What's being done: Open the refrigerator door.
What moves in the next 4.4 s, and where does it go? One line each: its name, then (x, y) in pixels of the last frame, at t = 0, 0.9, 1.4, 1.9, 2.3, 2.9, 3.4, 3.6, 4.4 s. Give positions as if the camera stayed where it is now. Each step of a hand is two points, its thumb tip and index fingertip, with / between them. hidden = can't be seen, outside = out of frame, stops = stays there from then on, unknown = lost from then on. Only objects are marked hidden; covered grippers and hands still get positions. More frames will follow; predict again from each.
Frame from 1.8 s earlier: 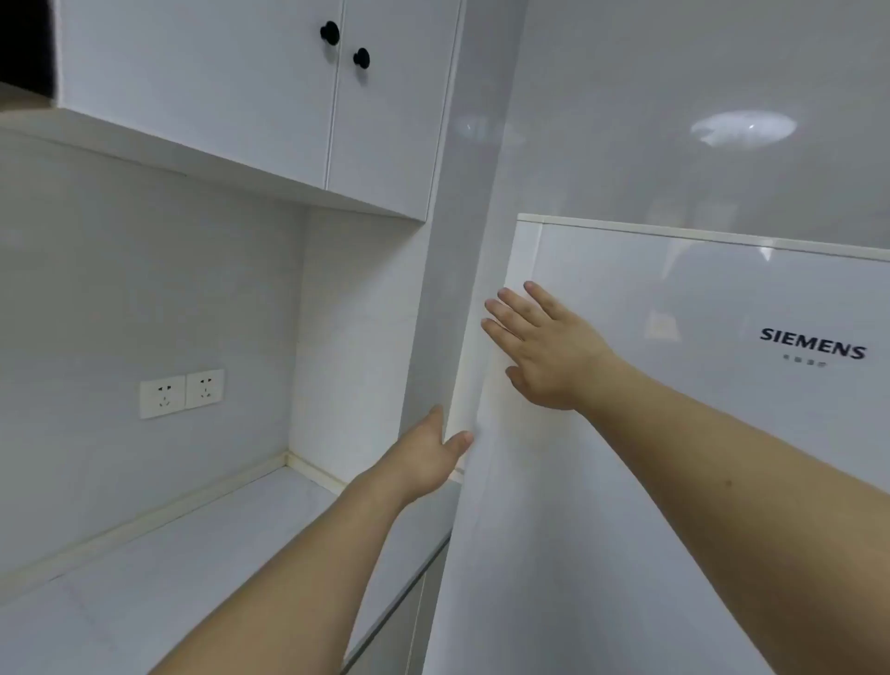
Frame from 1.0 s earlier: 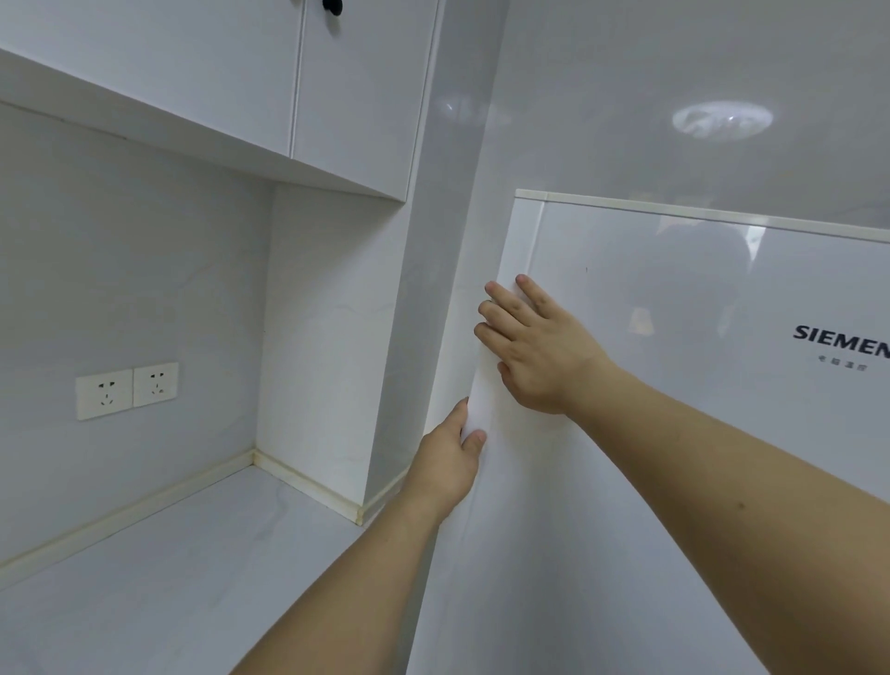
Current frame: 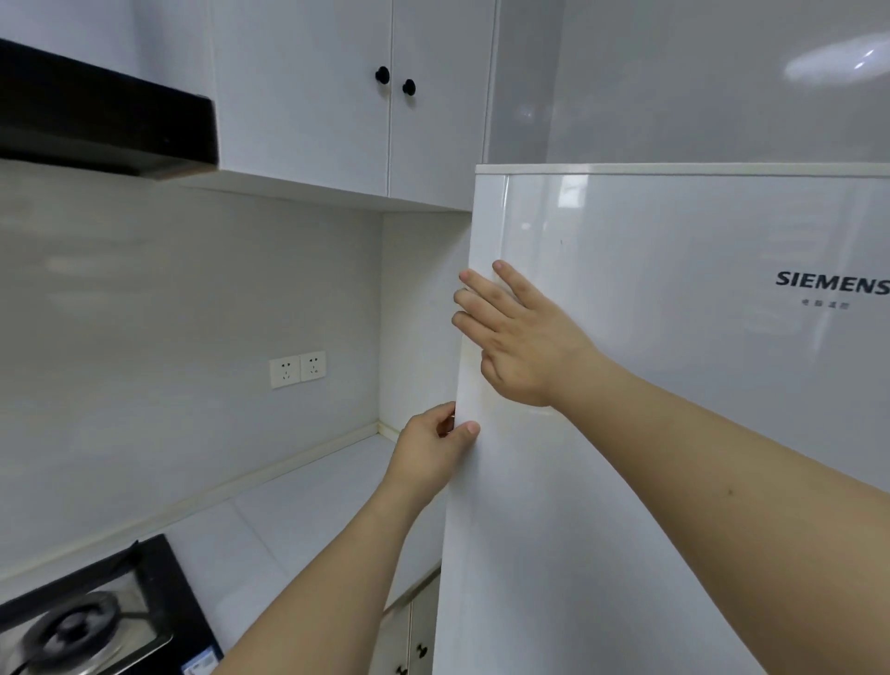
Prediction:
white Siemens refrigerator door: (674, 445) outside hidden hidden hidden hidden hidden hidden hidden
left hand: (470, 424)/(482, 417) outside unknown
right hand: (488, 342)/(475, 313) (520, 613)/(477, 475) unknown

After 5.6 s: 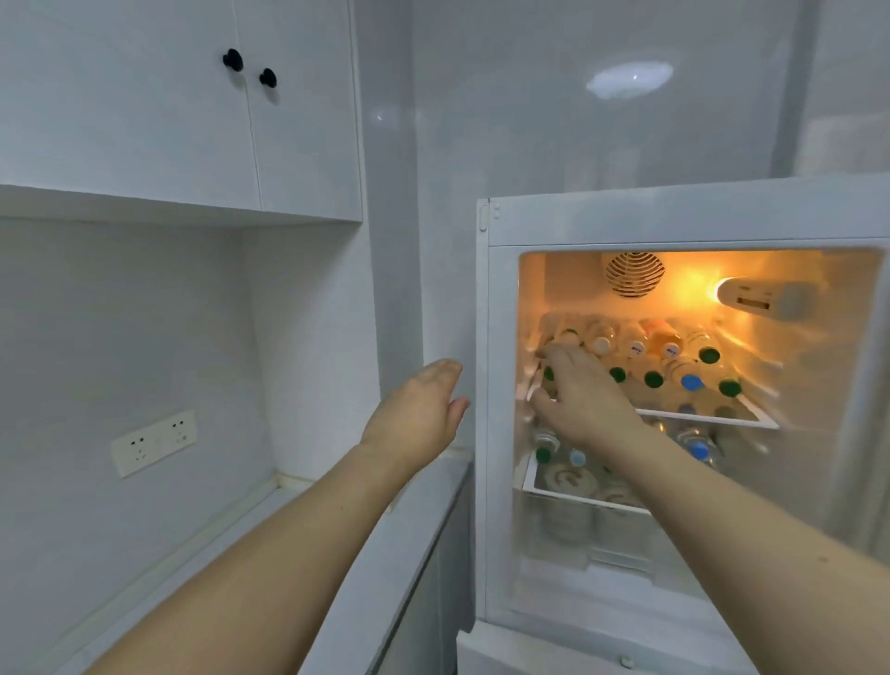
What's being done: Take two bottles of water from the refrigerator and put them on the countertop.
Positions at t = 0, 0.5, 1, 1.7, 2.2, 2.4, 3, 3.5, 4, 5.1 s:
Aquafina water bottle with blue label: (601, 337) (601, 337) (601, 337) (602, 330) (606, 328) (609, 323) (605, 329) (597, 365) (511, 449) outside
clear water bottle with white and green label: (567, 333) (567, 333) (567, 333) (563, 321) (561, 327) (555, 327) (541, 333) (541, 354) (435, 489) outside
left hand: (464, 389)/(459, 355) (551, 359)/(565, 333) (570, 332)/(575, 321) (571, 339)/(569, 325) (573, 340)/(570, 332) (571, 341)/(571, 330) (583, 334)/(575, 314) (536, 324)/(522, 325) (439, 440)/(423, 446) outside
right hand: (535, 385)/(537, 346) (591, 364)/(601, 337) (610, 351)/(612, 319) (597, 351)/(595, 315) (597, 336)/(597, 315) (596, 333)/(597, 315) (600, 318)/(607, 305) (601, 296)/(625, 297) (505, 379)/(526, 371) outside

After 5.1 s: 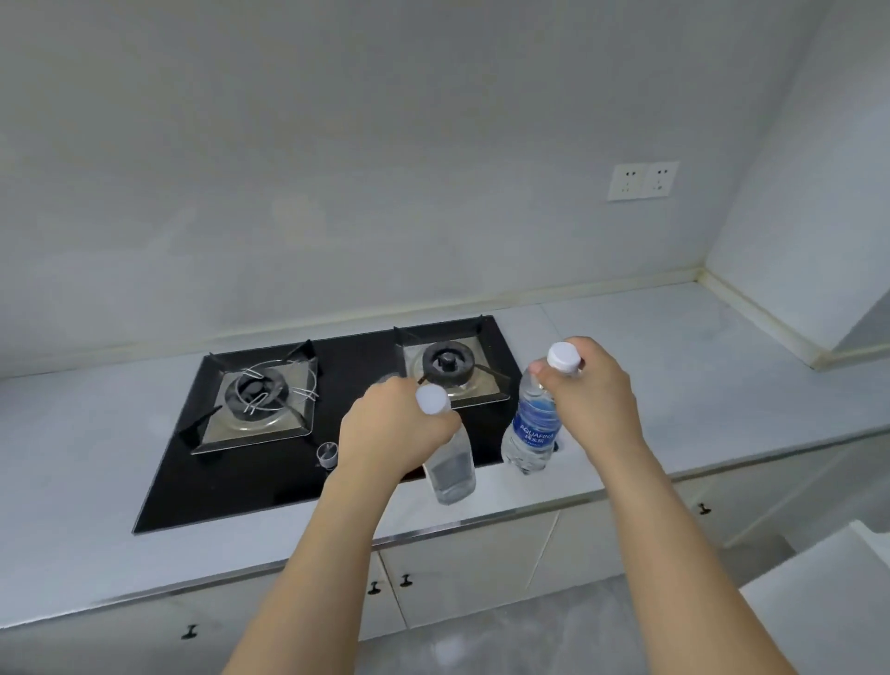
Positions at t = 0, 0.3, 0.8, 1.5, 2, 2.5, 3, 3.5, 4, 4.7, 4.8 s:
Aquafina water bottle with blue label: (537, 418) (358, 420) (77, 431) outside outside outside outside outside outside outside outside
clear water bottle with white and green label: (448, 458) (271, 475) outside outside outside outside outside outside outside outside outside
left hand: (451, 413)/(422, 421) (269, 426)/(238, 439) outside outside outside outside outside outside outside outside outside
right hand: (535, 359)/(552, 357) (358, 361)/(374, 351) (76, 368)/(111, 352) outside outside outside outside outside outside outside outside

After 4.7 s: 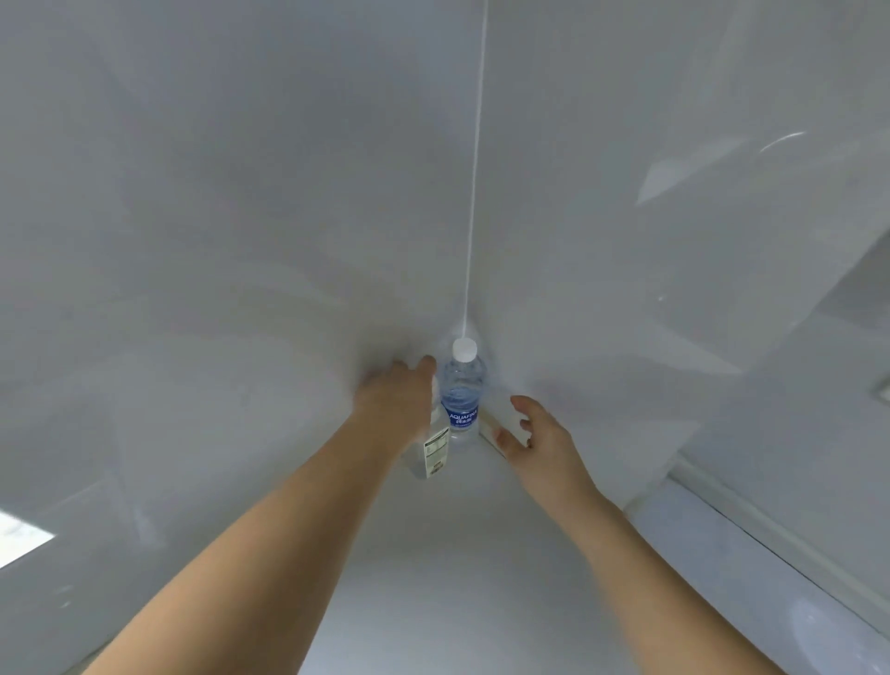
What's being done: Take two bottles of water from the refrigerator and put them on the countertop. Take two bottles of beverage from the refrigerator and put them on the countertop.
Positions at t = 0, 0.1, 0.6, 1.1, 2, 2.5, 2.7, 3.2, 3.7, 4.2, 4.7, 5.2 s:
left hand: (420, 408)/(423, 363) (438, 398)/(428, 340) (708, 552)/(695, 444) unknown
right hand: (494, 428)/(511, 394) (505, 451)/(516, 413) (800, 648)/(799, 541) unknown

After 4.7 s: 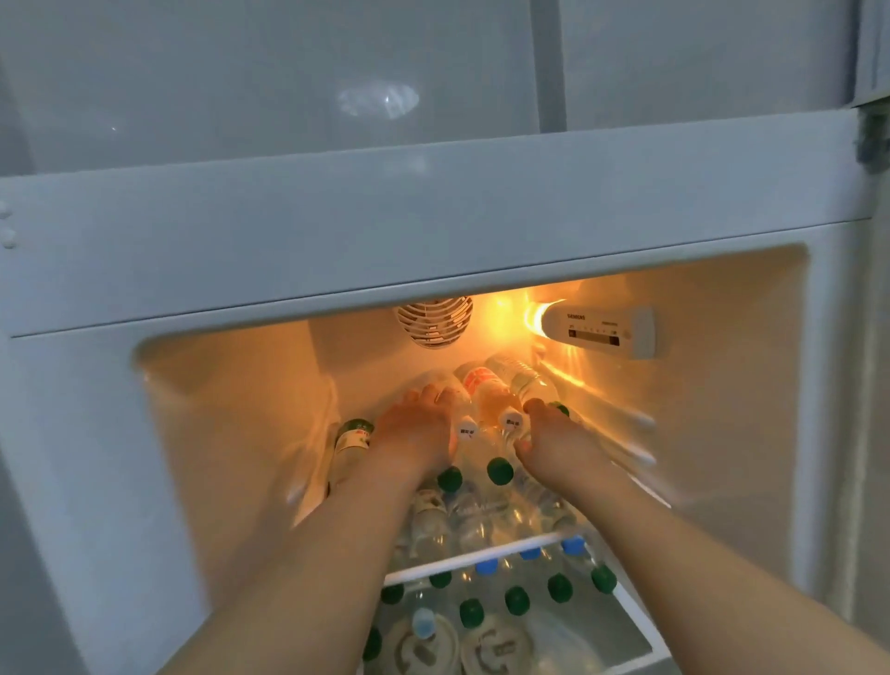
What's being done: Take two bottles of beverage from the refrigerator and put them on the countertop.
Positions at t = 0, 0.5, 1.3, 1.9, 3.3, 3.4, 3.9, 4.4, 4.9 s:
clear beverage bottle with red lettering: (452, 401) (453, 402) (428, 415) outside hidden hidden hidden hidden hidden
yellowish beverage bottle with black lettering: (492, 398) (490, 394) (514, 404) outside hidden hidden hidden hidden hidden
left hand: (456, 429)/(455, 383) (475, 433)/(474, 378) (424, 374)/(402, 371) outside unknown
right hand: (521, 433)/(526, 401) (496, 412)/(506, 365) (539, 375)/(550, 372) (443, 612)/(485, 596) unknown

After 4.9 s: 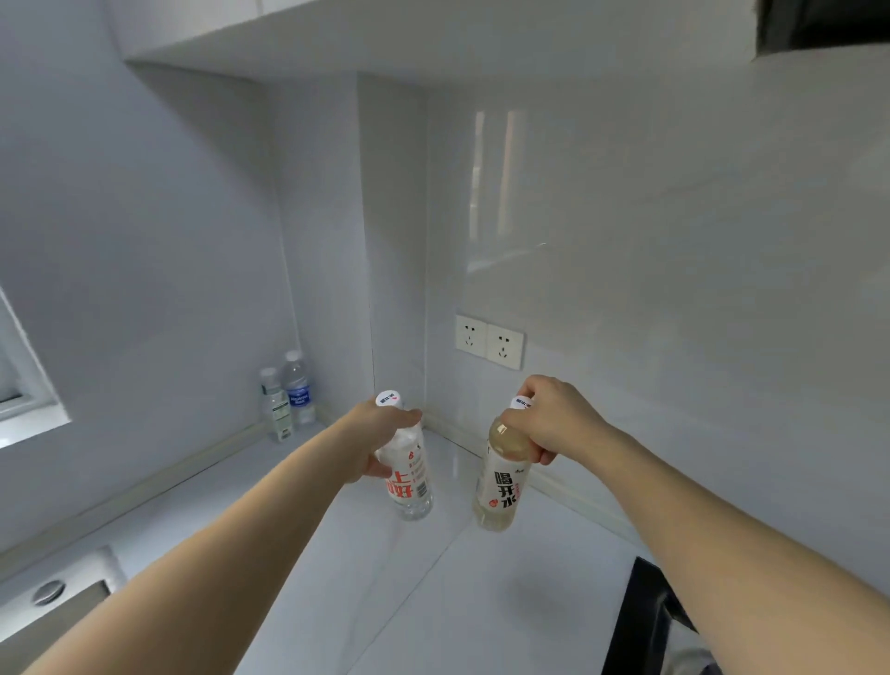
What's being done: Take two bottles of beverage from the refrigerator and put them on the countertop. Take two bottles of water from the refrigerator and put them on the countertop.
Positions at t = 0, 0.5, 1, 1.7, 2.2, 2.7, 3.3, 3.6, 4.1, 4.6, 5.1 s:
clear beverage bottle with red lettering: (405, 466) (268, 405) (191, 406) (187, 402) (194, 389) (190, 376) (214, 392) hidden hidden hidden hidden
yellowish beverage bottle with black lettering: (503, 472) (358, 423) (270, 415) (242, 413) (242, 410) (242, 410) (242, 410) hidden hidden hidden hidden
left hand: (422, 416)/(403, 416) (297, 391)/(295, 391) (213, 406)/(212, 403) (209, 408)/(207, 403) (227, 388)/(224, 393) (215, 387)/(197, 381) (428, 390)/(435, 372) (573, 430)/(582, 395) outside unknown
right hand: (512, 414)/(517, 411) (354, 383)/(361, 381) (261, 388)/(268, 384) (230, 380)/(238, 377) (249, 399)/(260, 383) (284, 398)/(296, 383) (465, 408)/(488, 385) (629, 481)/(666, 448) unknown

